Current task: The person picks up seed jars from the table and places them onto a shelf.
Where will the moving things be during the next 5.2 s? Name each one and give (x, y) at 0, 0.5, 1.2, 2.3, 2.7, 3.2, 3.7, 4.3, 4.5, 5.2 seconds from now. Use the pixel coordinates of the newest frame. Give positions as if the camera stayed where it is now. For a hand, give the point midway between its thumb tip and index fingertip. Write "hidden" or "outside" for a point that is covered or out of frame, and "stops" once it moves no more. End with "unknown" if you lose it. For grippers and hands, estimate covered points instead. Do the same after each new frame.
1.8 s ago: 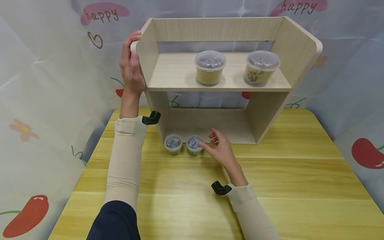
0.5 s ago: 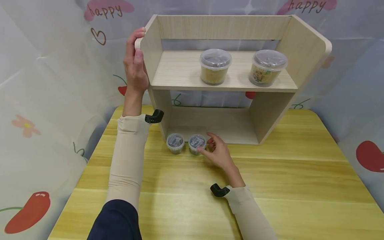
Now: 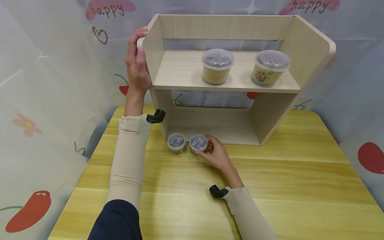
small clear seed jar: (199, 145) (198, 144) (199, 144) (198, 144) (199, 144) (199, 145) (201, 143) (204, 142) (205, 142) (210, 139)
right hand: (203, 144) (201, 144) (199, 144) (199, 144) (199, 144) (199, 144) (200, 143) (204, 142) (206, 142) (211, 140)

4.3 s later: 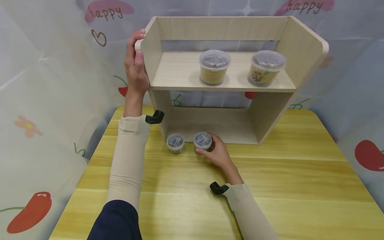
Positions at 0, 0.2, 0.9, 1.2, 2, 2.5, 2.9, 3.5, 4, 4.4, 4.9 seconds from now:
small clear seed jar: (203, 141) (204, 141) (209, 139) (213, 138) (217, 137) (220, 136) (221, 135) (223, 133) stops
right hand: (203, 142) (204, 141) (210, 139) (213, 138) (217, 137) (220, 136) (221, 135) (223, 133) stops

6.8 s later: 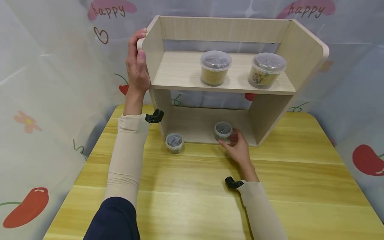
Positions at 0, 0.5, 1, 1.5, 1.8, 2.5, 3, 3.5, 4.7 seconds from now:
right hand: (228, 135) (228, 139) (226, 142) (223, 145) (220, 146) (215, 147) (211, 146) (207, 147) (197, 146)

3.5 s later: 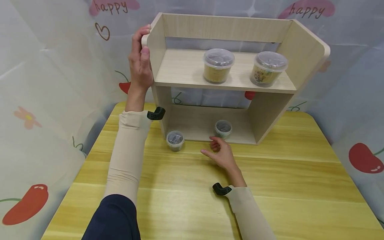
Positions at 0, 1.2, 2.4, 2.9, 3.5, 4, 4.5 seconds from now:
right hand: (208, 145) (198, 144) (189, 144) (183, 144) (182, 143) (180, 142) (179, 141)

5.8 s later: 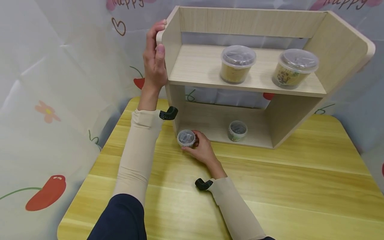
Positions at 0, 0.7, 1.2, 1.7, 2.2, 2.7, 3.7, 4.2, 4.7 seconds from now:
small clear seed jar: (187, 139) (191, 136) (197, 134) (204, 132) (206, 131) (206, 130) (204, 128) stops
right hand: (188, 140) (193, 137) (199, 134) (205, 133) (207, 132) (207, 130) (206, 128) stops

